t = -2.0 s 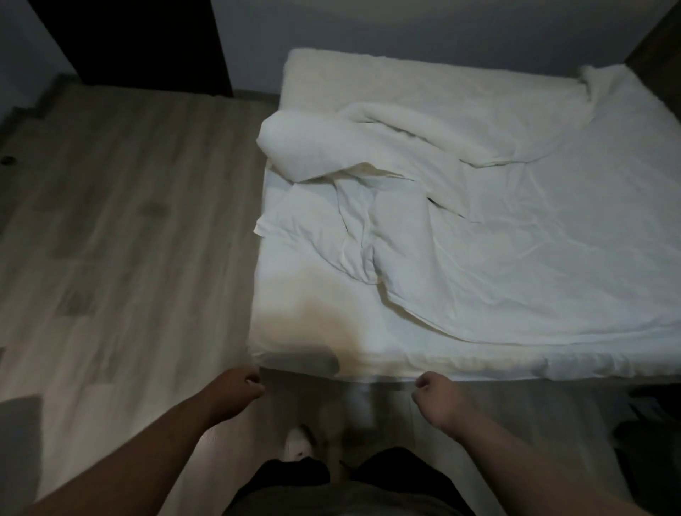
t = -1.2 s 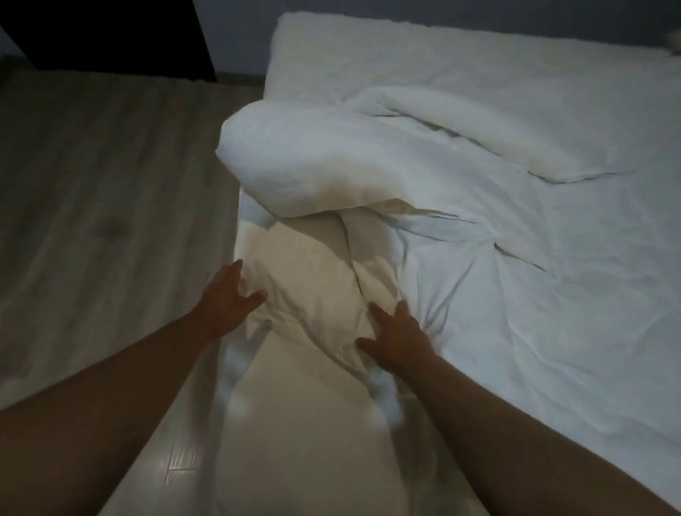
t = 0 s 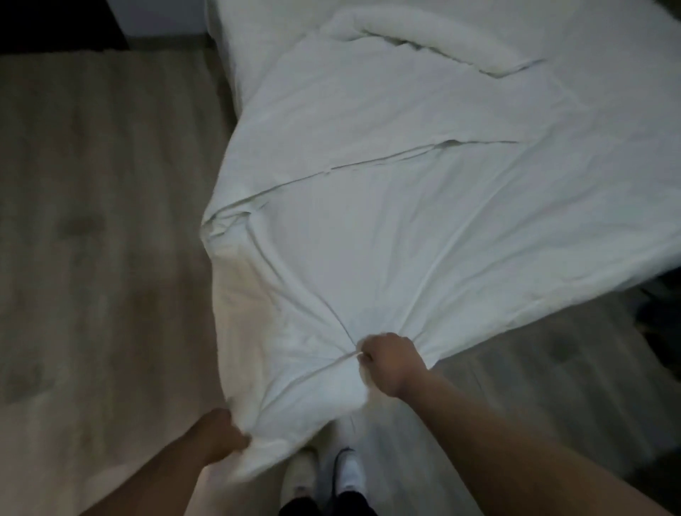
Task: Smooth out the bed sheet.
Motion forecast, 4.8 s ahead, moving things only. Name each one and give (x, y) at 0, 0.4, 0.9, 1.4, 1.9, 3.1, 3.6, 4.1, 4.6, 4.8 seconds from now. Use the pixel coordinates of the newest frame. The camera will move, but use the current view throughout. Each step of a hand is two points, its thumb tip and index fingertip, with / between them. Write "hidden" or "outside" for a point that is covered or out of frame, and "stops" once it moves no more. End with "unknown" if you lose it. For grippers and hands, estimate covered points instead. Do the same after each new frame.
white duvet: (458, 154) (457, 161) (476, 156) (476, 156) (476, 156) (476, 156) (476, 156) (461, 145) (464, 124) (456, 117)
left hand: (252, 452)/(236, 436) (358, 369)/(329, 350) (323, 383)/(315, 394) outside (4, 461)/outside (237, 33)/(236, 41) (340, 61)/(348, 60) (377, 62)/(373, 70) (375, 44)/(382, 45) outside/(364, 3)
right hand: (360, 352)/(365, 356) (395, 361)/(396, 350) (410, 375)/(406, 363) (390, 474)/(378, 470) (289, 369)/(288, 363) (343, 120)/(345, 128) (385, 118)/(397, 131) (389, 100)/(417, 114) (304, 46)/(330, 33) (302, 33)/(323, 54)

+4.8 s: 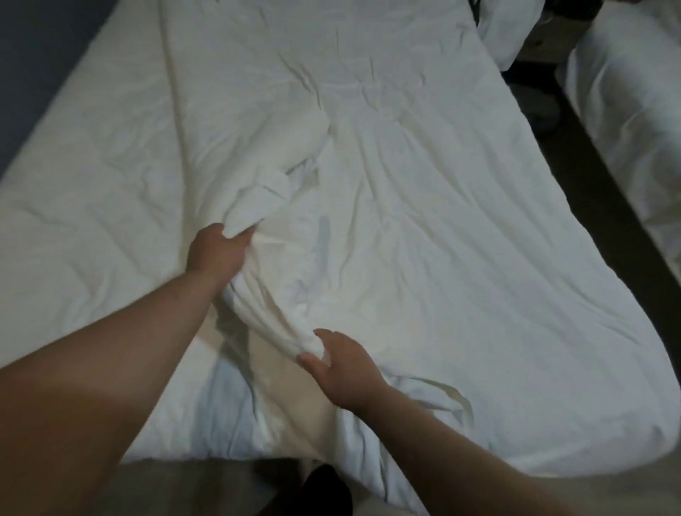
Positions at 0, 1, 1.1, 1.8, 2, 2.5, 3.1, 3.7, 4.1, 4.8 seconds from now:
white duvet: (394, 202) (324, 239) (311, 241) (246, 253) (228, 256) (250, 232) (198, 227) (323, 207) stops
left hand: (253, 223)/(235, 238) outside outside unknown
right hand: (298, 355)/(312, 328) outside outside outside outside outside outside outside outside outside

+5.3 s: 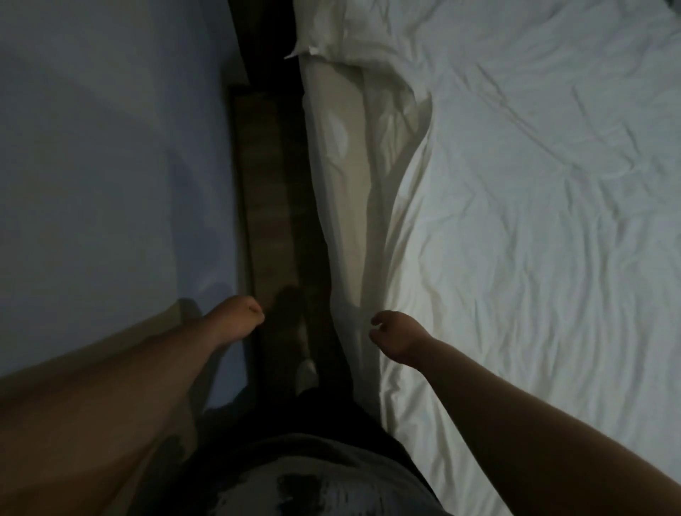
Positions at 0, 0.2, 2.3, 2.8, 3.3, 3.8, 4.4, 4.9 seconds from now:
white duvet: (548, 266) (548, 266) (430, 11) (402, 5) (381, 4) (517, 240) stops
left hand: (259, 317)/(261, 322) (266, 269)/(267, 273) outside outside outside outside (351, 10)/(348, 17) (385, 57)/(386, 62)
right hand: (372, 331)/(372, 322) (361, 276)/(362, 271) (355, 11)/(358, 5) outside outside outside (399, 33)/(402, 43) (428, 125)/(432, 135)

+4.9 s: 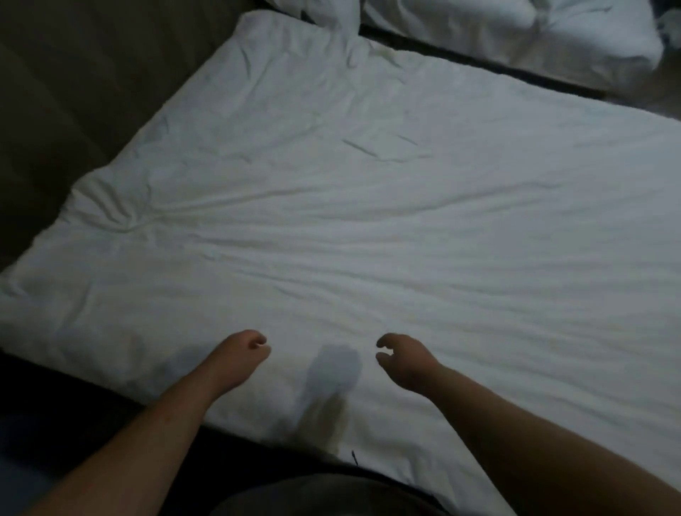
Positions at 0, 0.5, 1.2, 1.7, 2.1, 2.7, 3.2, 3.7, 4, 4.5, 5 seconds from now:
white duvet: (426, 239) (426, 239) (383, 298) (388, 249) (397, 225) (407, 205) (409, 205) (417, 185) (412, 175) (406, 174) (399, 174)
left hand: (269, 348)/(265, 340) (323, 407)/(308, 396) (283, 392)/(272, 391) (340, 314)/(329, 310) (300, 284)/(290, 277) (350, 212)/(341, 211) (354, 210)/(344, 213) (358, 163)/(351, 165) (360, 139)/(352, 141) (373, 150)/(367, 152) (382, 150)/(376, 140)
right hand: (378, 352)/(379, 343) (458, 450)/(460, 427) (393, 473)/(400, 435) (428, 358)/(430, 357) (434, 325)/(430, 321) (451, 251)/(453, 250) (451, 247)/(452, 248) (470, 198)/(471, 199) (464, 177)/(466, 178) (460, 183)/(461, 185) (459, 185)/(461, 188)

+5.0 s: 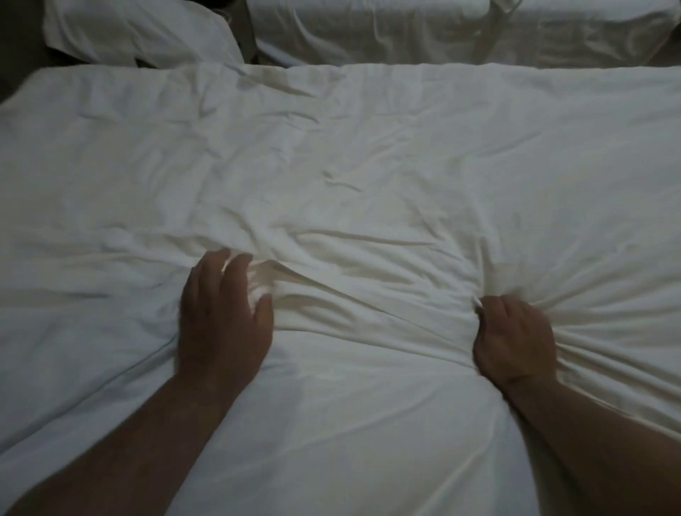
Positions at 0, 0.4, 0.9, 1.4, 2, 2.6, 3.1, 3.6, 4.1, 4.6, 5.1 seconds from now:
white duvet: (356, 266) (350, 272) (357, 268) (357, 268) (258, 252) (291, 256) (226, 276) (212, 289) (214, 300) (212, 290) (201, 270)
left hand: (265, 298)/(246, 271) (273, 421)/(248, 367) (277, 401)/(255, 350) outside outside outside outside outside outside outside outside
right hand: (486, 314)/(491, 317) (488, 312)/(494, 315) (410, 420)/(423, 353) (270, 485)/(288, 454) outside outside (48, 317)/(73, 267) (46, 321)/(74, 269) (48, 326)/(79, 273) (55, 328)/(84, 276) (39, 321)/(70, 273)

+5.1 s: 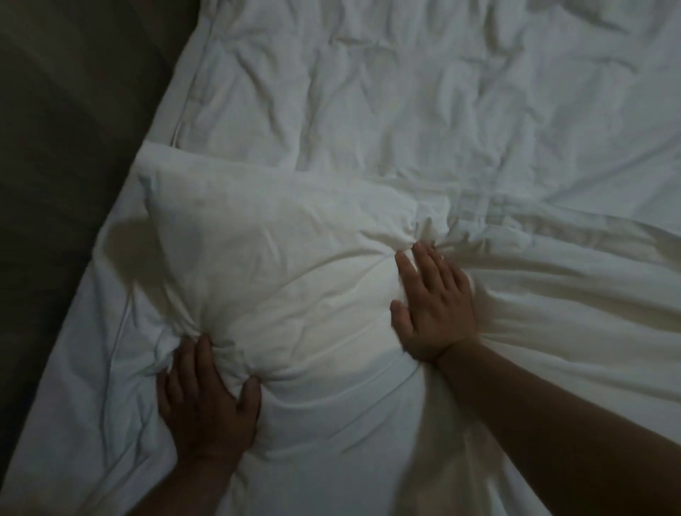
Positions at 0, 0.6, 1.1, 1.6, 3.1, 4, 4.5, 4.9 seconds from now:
white duvet: (436, 234) (469, 253) (448, 248) (422, 228) (519, 370) (608, 287) (601, 254) (611, 271)
left hand: (249, 375)/(202, 338) (225, 301)/(199, 291) (143, 220)/(138, 204) (167, 222)/(165, 227) (325, 487)/(286, 405) (546, 227)/(542, 171) (545, 223)/(523, 159) (568, 339)/(540, 274)
right hand: (394, 303)/(404, 254) (442, 247)/(460, 249) (449, 187)/(458, 189) (417, 201)/(431, 170) (417, 482)/(432, 416) outside (680, 254)/outside (619, 379)/(658, 344)

